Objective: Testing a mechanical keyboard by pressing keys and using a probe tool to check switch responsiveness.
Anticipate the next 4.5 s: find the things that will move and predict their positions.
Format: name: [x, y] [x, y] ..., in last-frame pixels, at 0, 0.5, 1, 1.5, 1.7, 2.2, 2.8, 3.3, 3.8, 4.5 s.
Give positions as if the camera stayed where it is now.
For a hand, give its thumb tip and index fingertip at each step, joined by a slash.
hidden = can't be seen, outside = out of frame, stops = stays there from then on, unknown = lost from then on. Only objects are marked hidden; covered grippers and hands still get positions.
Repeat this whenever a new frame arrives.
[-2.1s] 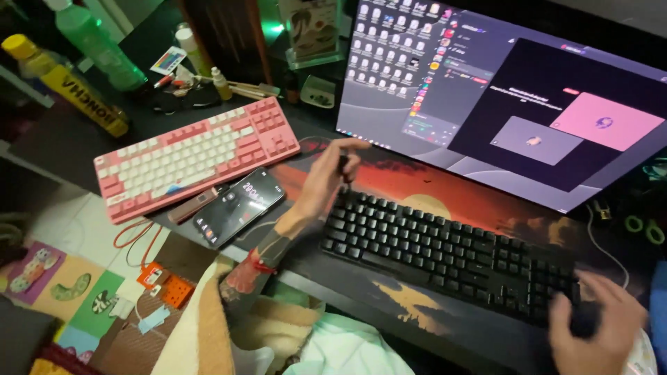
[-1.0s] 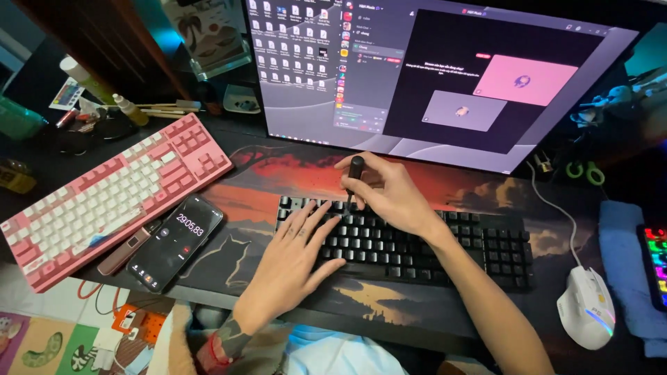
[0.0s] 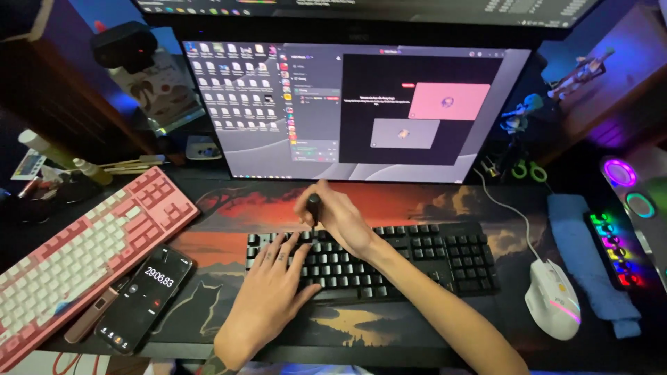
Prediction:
black screwdriver-like probe tool: [314, 209] [309, 213] [309, 210] [314, 207] [311, 206] [316, 203] [315, 209] [312, 200] [320, 204] [375, 200]
right hand: [322, 183]/[297, 211] [310, 192]/[303, 204] [311, 193]/[305, 194] [324, 184]/[306, 201] [317, 191]/[301, 189] [330, 181]/[306, 196] [320, 189]/[308, 183] [328, 180]/[303, 190] [324, 185]/[314, 191] [381, 186]/[369, 196]

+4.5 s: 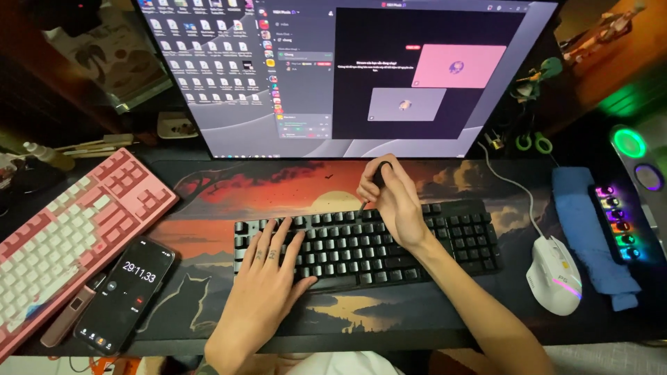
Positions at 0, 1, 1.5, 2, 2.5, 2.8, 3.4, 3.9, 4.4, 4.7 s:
right hand: [382, 168]/[368, 180] [396, 166]/[362, 166] [383, 170]/[364, 172] [371, 180]/[376, 165] [371, 182]/[368, 159] [367, 181]/[368, 163] [381, 174]/[363, 160] [387, 169]/[363, 167] [391, 165]/[362, 168] [388, 171]/[365, 160]

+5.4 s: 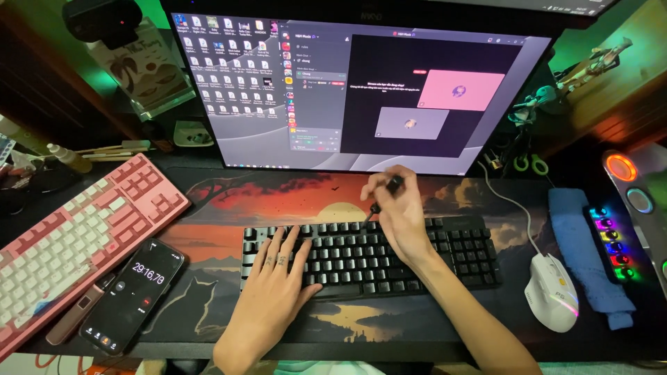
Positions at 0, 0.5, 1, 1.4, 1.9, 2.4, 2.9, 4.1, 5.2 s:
black screwdriver-like probe tool: [387, 193] [392, 195] [460, 195] [447, 199] hidden hidden hidden hidden hidden
left hand: [321, 286]/[308, 242] [321, 286]/[309, 241] [321, 280]/[315, 239] [389, 240]/[400, 212] [438, 210]/[459, 194] [442, 229]/[441, 219] [442, 234]/[446, 220] [436, 234]/[448, 221] [421, 230]/[449, 218]
right hand: [378, 190]/[385, 174] [392, 180]/[383, 182] [450, 184]/[444, 197] [432, 191]/[430, 204] [425, 231]/[436, 188] [533, 284]/[546, 257] [537, 289]/[547, 267] stops

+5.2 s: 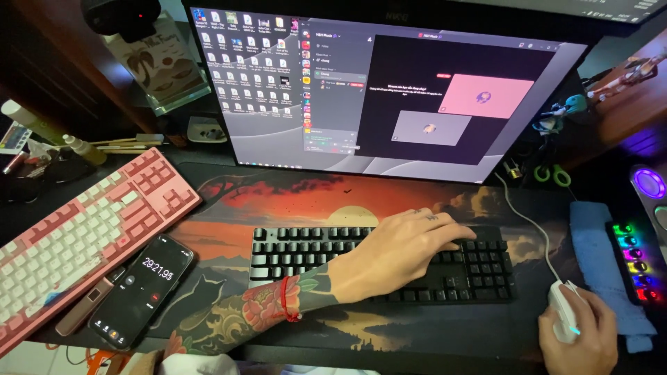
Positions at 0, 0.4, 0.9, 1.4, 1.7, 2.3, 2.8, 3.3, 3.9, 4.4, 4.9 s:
left hand: [439, 243]/[470, 234] [422, 241]/[472, 229] [419, 241]/[472, 229] [459, 250]/[464, 238] [454, 247]/[468, 236] [428, 240]/[472, 233] [449, 245]/[470, 235] [452, 245]/[468, 235] [413, 243]/[471, 233] stops

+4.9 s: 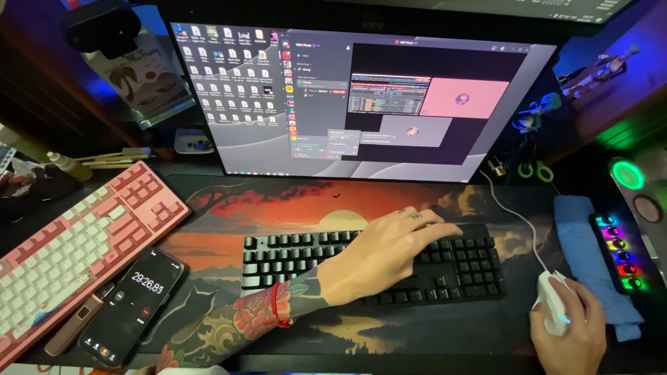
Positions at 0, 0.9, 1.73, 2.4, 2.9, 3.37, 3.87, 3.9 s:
left hand: [396, 247]/[457, 229] [436, 243]/[449, 231] [395, 245]/[456, 219] [407, 240]/[458, 222] [448, 257]/[445, 238] [409, 250]/[460, 223] [443, 245]/[460, 217] [444, 246]/[456, 222]

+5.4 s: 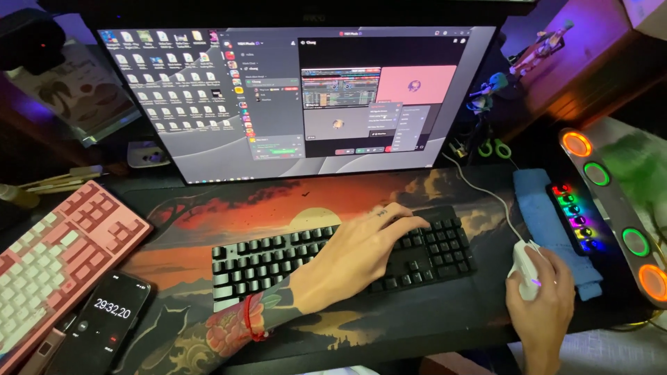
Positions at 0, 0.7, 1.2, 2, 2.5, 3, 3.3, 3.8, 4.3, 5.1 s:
black screwdriver-like probe tool: hidden hidden hidden [414, 219] [381, 206] [374, 206] [371, 203] [382, 211] [385, 212] [380, 202]
left hand: [384, 239]/[424, 221] [383, 246]/[430, 222] [420, 254]/[406, 237] [430, 214]/[438, 209] [392, 192]/[406, 193] [382, 194]/[397, 197] [386, 192]/[386, 196] [377, 188]/[388, 202] [380, 189]/[390, 203] [393, 192]/[388, 194]

